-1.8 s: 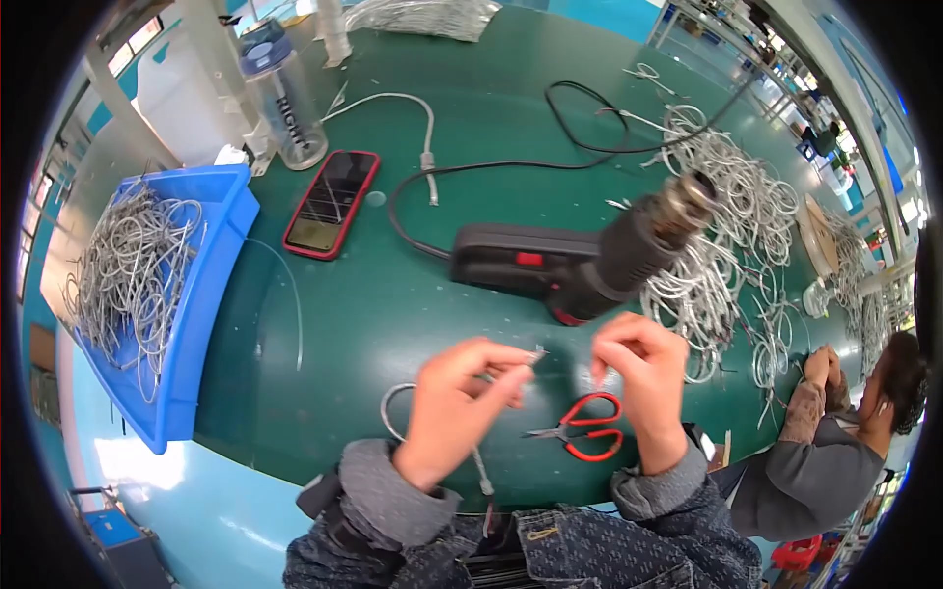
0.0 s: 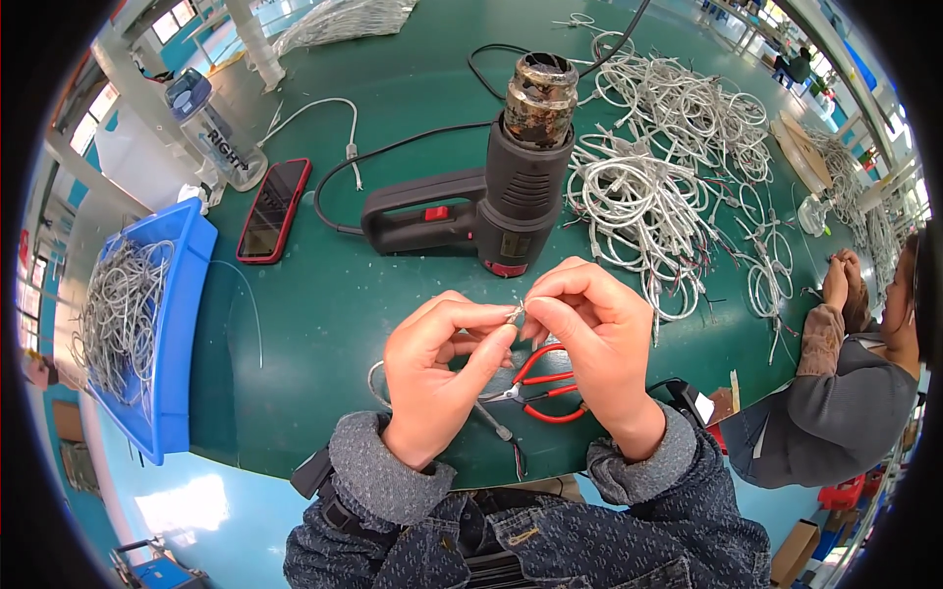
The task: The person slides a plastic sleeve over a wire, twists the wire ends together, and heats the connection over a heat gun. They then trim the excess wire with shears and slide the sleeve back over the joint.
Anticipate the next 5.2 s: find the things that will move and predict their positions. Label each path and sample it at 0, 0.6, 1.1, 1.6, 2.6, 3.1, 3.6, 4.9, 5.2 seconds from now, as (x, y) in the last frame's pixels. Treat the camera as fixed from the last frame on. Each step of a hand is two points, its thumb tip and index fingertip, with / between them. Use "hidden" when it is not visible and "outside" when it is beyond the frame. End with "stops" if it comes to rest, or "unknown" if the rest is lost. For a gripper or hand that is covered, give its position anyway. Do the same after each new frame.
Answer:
grey cable with inline connector: (482, 411) (477, 412) (469, 425) (470, 421) (368, 400) (360, 394) (352, 400) (435, 434) (386, 420)
right hand: (536, 303)/(532, 297) (539, 300)/(531, 292) (528, 309)/(524, 307) (540, 305)/(533, 292) (523, 312)/(528, 299) (526, 310)/(528, 299) (527, 305)/(525, 295) (563, 285)/(552, 271) (552, 311)/(545, 299)

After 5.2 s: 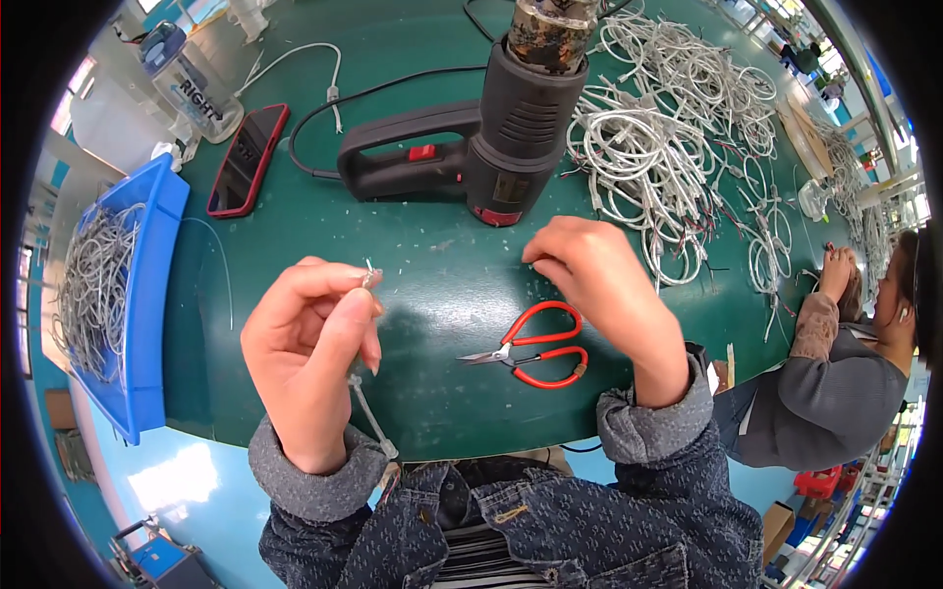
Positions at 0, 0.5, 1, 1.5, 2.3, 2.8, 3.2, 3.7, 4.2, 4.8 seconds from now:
grey cable with inline connector: (359, 392) (373, 388) (379, 381) (376, 386) (412, 366) (409, 366) (406, 369) (412, 363) (408, 372) (411, 390)
left hand: (361, 295)/(364, 271) (397, 309)/(386, 287) (402, 305)/(395, 291) (401, 303)/(407, 295) (411, 267)/(422, 266) (421, 260)/(432, 264) (415, 261)/(427, 262) (428, 265)/(437, 266) (428, 262)/(444, 265) (440, 265)/(452, 269)
right hand: (546, 267)/(539, 254) (520, 270)/(528, 267) (512, 241)/(517, 235) (509, 242)/(514, 242) (494, 244)/(494, 247) (512, 242)/(509, 237) (515, 246)/(510, 240) (516, 228)/(513, 226) (525, 214)/(522, 216) (515, 231)/(502, 231)

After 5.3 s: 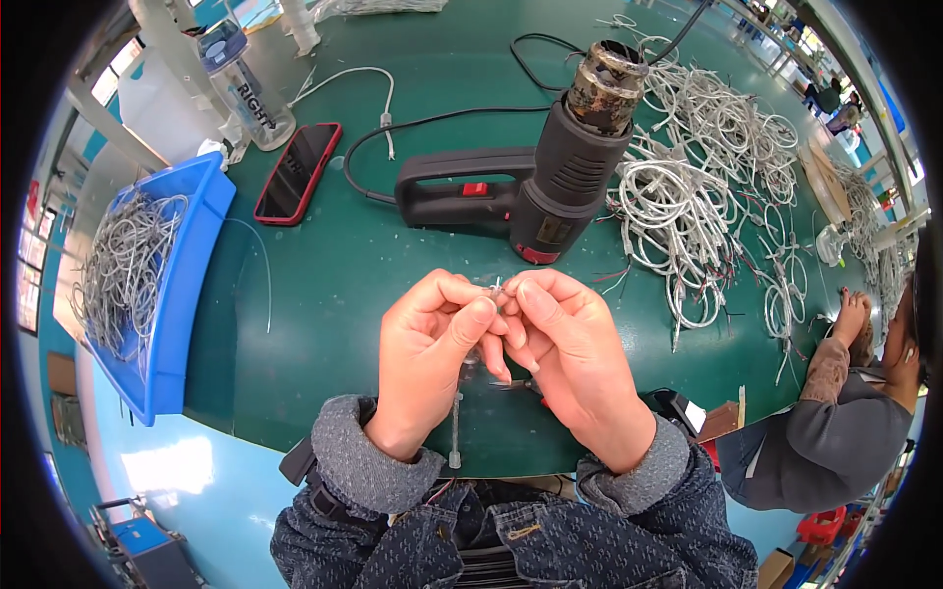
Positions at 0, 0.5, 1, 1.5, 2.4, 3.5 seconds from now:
grey cable with inline connector: (457, 398) (457, 398) (456, 397) (453, 408) (447, 415) (442, 419)
right hand: (532, 282)/(512, 293) (530, 279)/(509, 299) (529, 283)/(514, 303) (520, 297)/(515, 292) (520, 298)/(521, 289) (526, 303)/(523, 296)

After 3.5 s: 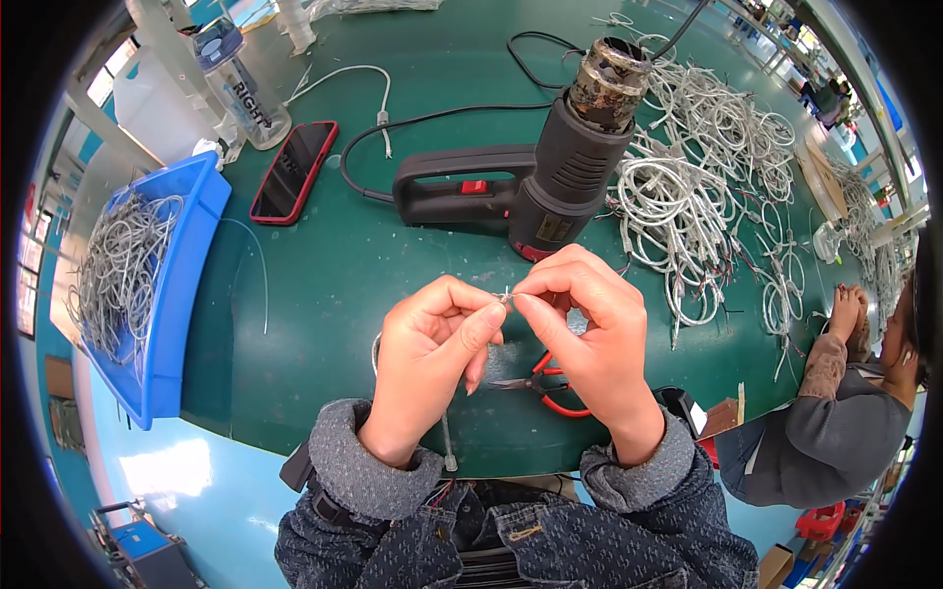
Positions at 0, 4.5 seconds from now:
grey cable with inline connector: (445, 420) (328, 118)
left hand: (493, 307)/(494, 313) (553, 75)/(561, 50)
right hand: (528, 301)/(525, 294) (511, 313)/(497, 285)

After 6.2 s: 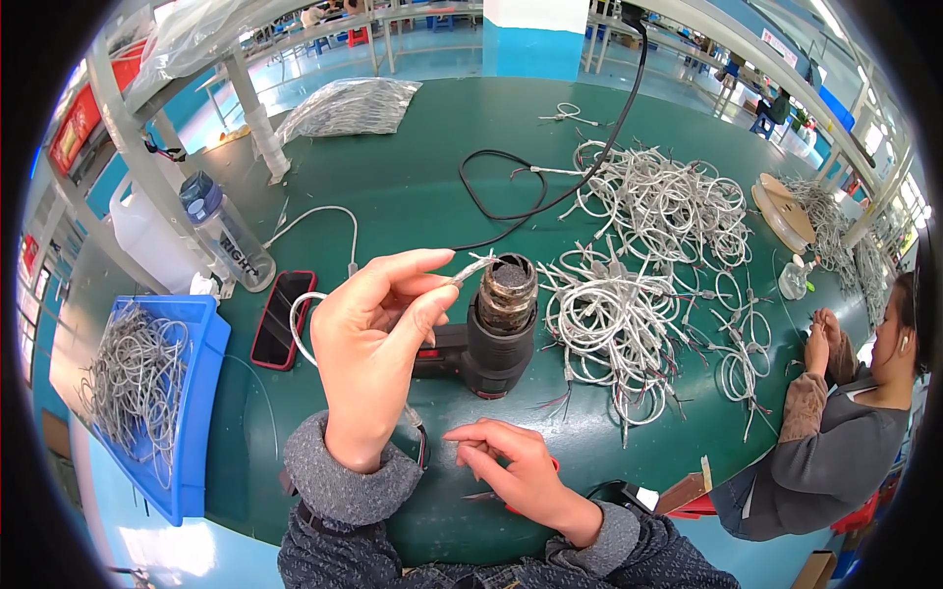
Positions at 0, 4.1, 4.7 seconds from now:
grey cable with inline connector: (298, 309) (303, 297) (330, 429)
left hand: (445, 291)/(441, 263) (454, 299)/(459, 278) (304, 314)/(325, 283)

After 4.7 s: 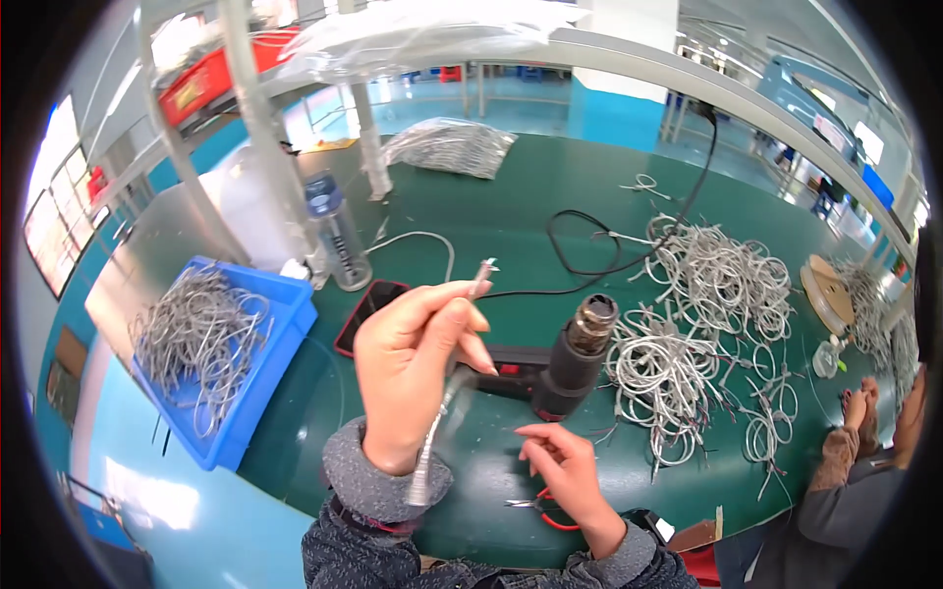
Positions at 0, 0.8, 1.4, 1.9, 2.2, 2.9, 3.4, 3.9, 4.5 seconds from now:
grey cable with inline connector: (451, 389) (203, 340) hidden hidden hidden hidden hidden hidden hidden
grey cable with inline connector: hidden hidden hidden (657, 350) (686, 346) (521, 577) outside (483, 561) (494, 548)
left hand: (458, 298)/(475, 281) (207, 327)/(207, 321) (407, 457)/(402, 430) (440, 485)/(446, 469) (437, 491)/(440, 477) (469, 555)/(498, 504) (446, 554)/(485, 564) (465, 524)/(477, 518) (476, 504)/(475, 490)
right hand: (526, 447)/(516, 434) (531, 426)/(522, 415) (546, 433)/(537, 420) (667, 363)/(665, 355) (708, 318)/(699, 318) (564, 586)/(570, 571) (559, 557)/(540, 551) (488, 512)/(483, 516) (484, 512)/(492, 512)

